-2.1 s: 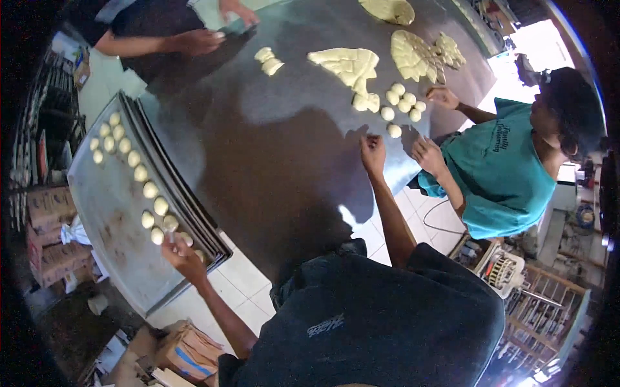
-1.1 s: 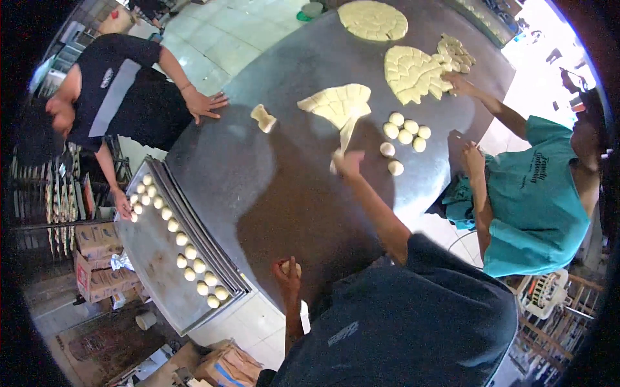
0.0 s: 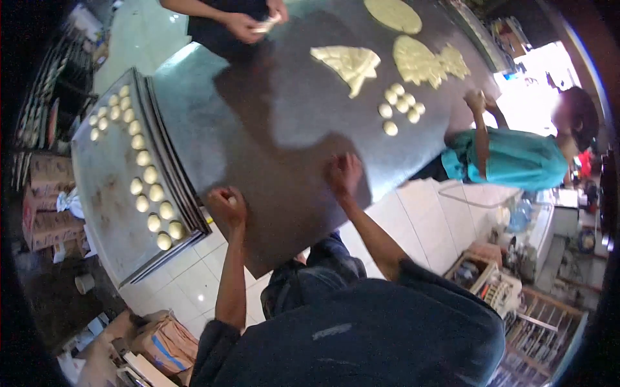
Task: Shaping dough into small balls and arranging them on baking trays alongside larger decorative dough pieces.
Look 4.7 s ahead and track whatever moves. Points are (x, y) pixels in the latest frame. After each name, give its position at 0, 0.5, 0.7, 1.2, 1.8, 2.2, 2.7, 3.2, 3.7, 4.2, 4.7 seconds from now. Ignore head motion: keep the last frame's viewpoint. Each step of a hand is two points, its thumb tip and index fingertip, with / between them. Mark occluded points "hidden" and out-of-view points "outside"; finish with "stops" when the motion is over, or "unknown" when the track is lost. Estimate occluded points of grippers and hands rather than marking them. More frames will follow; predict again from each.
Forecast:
round dough ball: (231, 200) (256, 219) (234, 204) (265, 210) (169, 217) (132, 166) stops
round dough ball: (342, 166) (327, 199) (344, 168) (312, 184) (263, 173) (180, 161) (124, 153) stops
round dough ball: (386, 110) (386, 110) (386, 110) (386, 110) (386, 110) (386, 110) (386, 110) (386, 110) (395, 96) (174, 113) (116, 128)
round dough ball: (390, 97) (390, 97) (390, 97) (390, 97) (390, 97) (390, 97) (390, 97) (390, 97) (388, 101) (172, 125) (128, 137)
round dough ball: (389, 128) (389, 128) (389, 128) (389, 128) (389, 128) (389, 128) (389, 128) (389, 128) (397, 141) (360, 146) (234, 168)
round dough ball: hidden hidden hidden hidden hidden hidden hidden (404, 104) (381, 114) (356, 127) (229, 160)
left hand: (247, 201)/(243, 204) (252, 205)/(244, 208) (248, 202)/(238, 206) (273, 220)/(252, 216) (183, 210)/(166, 211) (144, 162)/(125, 164) (164, 214)/(152, 217) (295, 158)/(287, 149) (398, 103)/(388, 94) (185, 110)/(171, 114) (123, 124)/(113, 130)
right hand: (327, 176)/(328, 169) (324, 183)/(329, 179) (325, 179)/(334, 174) (315, 203)/(321, 181) (262, 178)/(265, 162) (182, 167)/(185, 148) (143, 161)/(141, 146) (384, 137)/(403, 136) (393, 148)/(398, 146) (360, 135)/(365, 130) (234, 171)/(249, 155)

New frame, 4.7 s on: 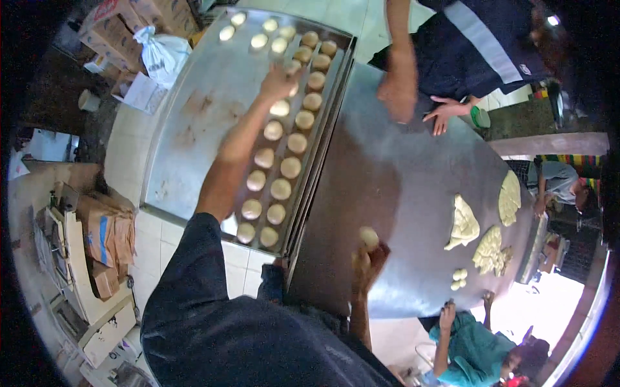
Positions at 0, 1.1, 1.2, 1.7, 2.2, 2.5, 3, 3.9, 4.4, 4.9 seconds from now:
round dough ball: (368, 250) (222, 228) stops
round dough ball: (368, 237) (227, 208) stops
round dough ball: hidden hidden (452, 277) (452, 277) (444, 275) (434, 276) (398, 258) (228, 178) stops
round dough ball: hidden (441, 287) (441, 287) (441, 287) (441, 287) (433, 284) (403, 250) (246, 155) (241, 143) (238, 156)
round dough ball: hidden hidden hidden (454, 282) (451, 282) (449, 284) (467, 286) (246, 125) (246, 131) (246, 131)
round dough ball: hidden hidden hidden (461, 280) (461, 280) (461, 280) (462, 290) (255, 109) stops
left hand: (298, 71)/(279, 59) (224, 213)/(212, 192) (216, 204)/(200, 185) (416, 271)/(418, 255) (436, 279)/(436, 268) (423, 288)/(433, 275) (403, 260)/(399, 246) (204, 203)/(194, 194) (248, 146)/(237, 136) (283, 222)/(273, 207)
right hand: (361, 244)/(376, 240) (359, 263)/(373, 260) (387, 266)/(396, 265) (517, 270)/(522, 275) (446, 278)/(452, 283) (445, 281)/(452, 284) (458, 276)/(461, 273) (246, 113)/(273, 106) (365, 260)/(374, 258) (453, 274)/(453, 283)

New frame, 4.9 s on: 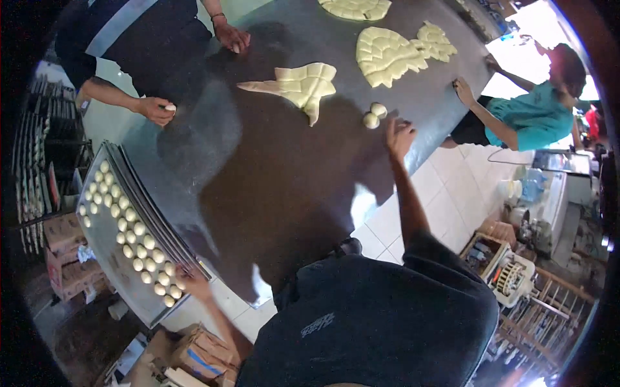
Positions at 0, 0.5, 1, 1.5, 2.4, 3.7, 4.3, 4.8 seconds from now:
round dough ball: (371, 120) (370, 108) (126, 225) (119, 243) (111, 225) stops
round dough ball: (379, 110) (376, 106) (128, 219) (117, 237) (104, 214) stops
round dough ball: hidden hidden hidden hidden hidden (248, 259) (264, 261) (253, 240)
round dough ball: hidden hidden hidden hidden hidden (323, 91) (318, 219) (345, 183)
left hand: (190, 264)/(179, 263) (254, 264)/(244, 265) (244, 313)/(241, 314) (251, 322)/(251, 321) (227, 327)/(226, 328) (250, 246)/(253, 248) (267, 251)/(262, 251) (261, 241)/(252, 241)
right hand: (386, 120)/(404, 124) (358, 108)/(364, 104) (131, 221)/(130, 206) (119, 244)/(120, 229) (136, 225)/(133, 212) (319, 93)/(332, 85) (315, 225)/(319, 211) (320, 190)/(323, 178)

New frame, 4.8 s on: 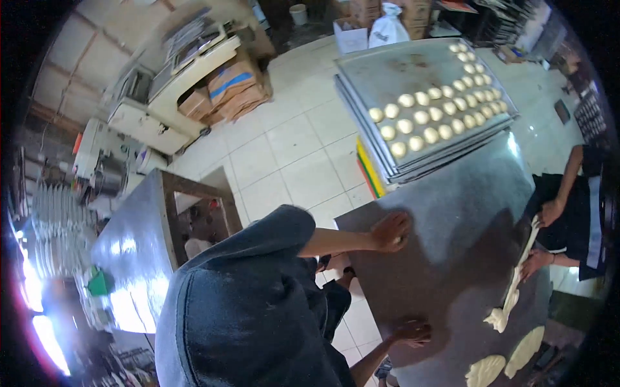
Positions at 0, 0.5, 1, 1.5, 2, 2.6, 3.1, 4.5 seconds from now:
round dough ball: (398, 238) (391, 254) (382, 223) (387, 238) (400, 243) (364, 108) (364, 109) hidden
round dough ball: (417, 334) (406, 323) (402, 336) (414, 301) (410, 278) (394, 110) (377, 101) hidden
scored dough slab: (498, 317) (498, 317) (498, 317) (498, 317) (498, 317) (498, 317) (498, 317) (456, 330)
left hand: (397, 247)/(400, 238) (403, 245)/(403, 240) (397, 235)/(394, 229) (380, 254)/(385, 235) (399, 247)/(406, 232) (368, 116)/(365, 95) (372, 113)/(370, 96) (447, 319)/(440, 318)
right hand: (418, 312)/(425, 314) (417, 320)/(421, 322) (410, 318)/(417, 325) (401, 298)/(416, 307) (406, 277)/(416, 277) (387, 113)/(403, 108) (409, 172)/(421, 172) (441, 336)/(432, 328)

